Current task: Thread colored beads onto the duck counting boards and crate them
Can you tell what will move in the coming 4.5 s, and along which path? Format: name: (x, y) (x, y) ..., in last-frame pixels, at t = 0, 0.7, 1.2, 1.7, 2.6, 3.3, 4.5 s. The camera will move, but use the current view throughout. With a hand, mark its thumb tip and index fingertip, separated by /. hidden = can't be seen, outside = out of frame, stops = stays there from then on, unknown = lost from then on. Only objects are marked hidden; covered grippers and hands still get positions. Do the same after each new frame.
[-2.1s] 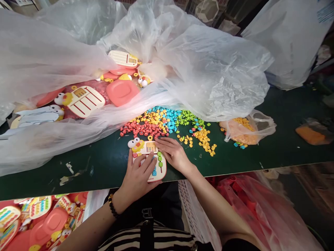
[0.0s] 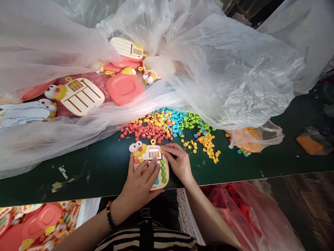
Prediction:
duck counting board: (152, 166) (152, 165) (97, 209) hidden hidden hidden hidden
duck counting board: (81, 96) (81, 96) (81, 96) (81, 96) (43, 74) (155, 168) (156, 168)
left hand: (163, 186)/(161, 166) (163, 187)/(161, 167) (97, 221)/(95, 233) (66, 224)/(62, 199) (43, 91)/(42, 88) (143, 190)/(155, 176) (163, 196)/(154, 163)
right hand: (163, 149)/(158, 148) (158, 150)/(161, 147) (161, 171)/(157, 164) (168, 169)/(165, 165) (167, 154)/(161, 153) (173, 150)/(171, 146) (170, 138)/(166, 137)

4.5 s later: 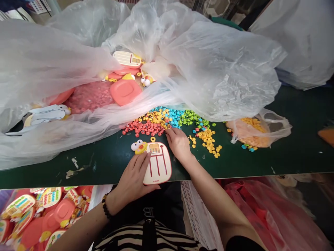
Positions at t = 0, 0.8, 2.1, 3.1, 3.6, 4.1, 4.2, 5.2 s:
left hand: (160, 186)/(151, 154) (153, 179)/(148, 162) (153, 178)/(144, 154) (155, 184)/(147, 161) (150, 182)/(148, 163) (155, 185)/(153, 161) (157, 185)/(156, 161) (155, 177)/(154, 157)
right hand: (167, 133)/(164, 132) (148, 167)/(141, 153) (151, 171)/(145, 163) (162, 160)/(157, 150) (148, 167)/(143, 149) (178, 151)/(174, 145) (181, 147)/(178, 142) (157, 149)/(153, 142)

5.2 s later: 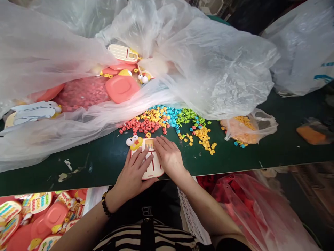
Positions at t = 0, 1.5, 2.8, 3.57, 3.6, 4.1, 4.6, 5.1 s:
left hand: (155, 176)/(154, 156) (162, 175)/(153, 152) (159, 177)/(149, 154) (153, 179)/(145, 152) (152, 178)/(143, 152) (155, 175)/(151, 151) (153, 174)/(152, 156) (153, 174)/(152, 158)
right hand: (157, 147)/(152, 140) (156, 142)/(151, 138) (159, 158)/(155, 148) (155, 162)/(144, 153) (154, 162)/(142, 154) (190, 136)/(187, 133) (181, 133)/(179, 130) (156, 147)/(151, 143)

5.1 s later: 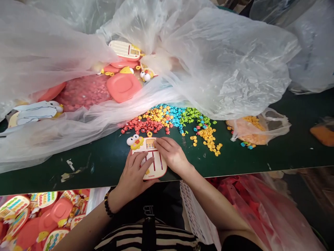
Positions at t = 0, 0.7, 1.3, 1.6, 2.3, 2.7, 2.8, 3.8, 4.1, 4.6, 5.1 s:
left hand: (155, 175)/(154, 159) (157, 177)/(153, 159) (157, 177)/(154, 157) (158, 176)/(149, 149) (157, 177)/(154, 153) (157, 177)/(153, 152) (157, 178)/(154, 152) (157, 177)/(152, 153) (156, 177)/(152, 155) (157, 175)/(150, 151) (163, 179)/(158, 155)
right hand: (158, 148)/(154, 144) (162, 149)/(155, 150) (157, 151)/(151, 145) (155, 152)/(147, 147) (196, 135)/(194, 129) (168, 125)/(166, 125) (168, 125)/(165, 123) (160, 148)/(155, 141) (160, 160)/(155, 147) (154, 163)/(144, 150) (176, 132)/(175, 129)

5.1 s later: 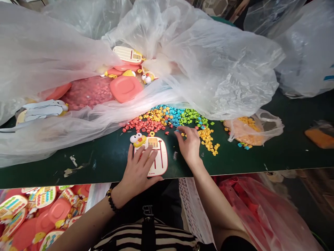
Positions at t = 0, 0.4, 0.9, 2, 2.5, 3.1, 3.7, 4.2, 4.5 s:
right hand: (174, 130)/(173, 128) (160, 144)/(156, 137) (152, 161)/(149, 146) (157, 160)/(151, 147) (175, 125)/(173, 123) (160, 140)/(156, 138) (161, 151)/(156, 142) (174, 123)/(170, 123) (172, 127)/(171, 126)

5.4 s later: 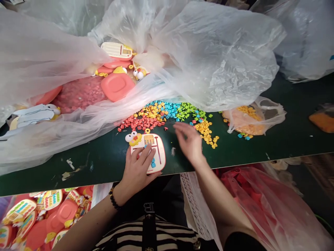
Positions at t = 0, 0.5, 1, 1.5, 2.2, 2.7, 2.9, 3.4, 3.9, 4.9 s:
right hand: (176, 130)/(170, 126) (156, 135)/(151, 133) (170, 130)/(167, 131) (154, 135)/(150, 135) (156, 143)/(152, 144) (156, 140)/(149, 138) (163, 147)/(153, 147) (173, 142)/(162, 143) (178, 121)/(174, 120) (157, 141)/(153, 140)

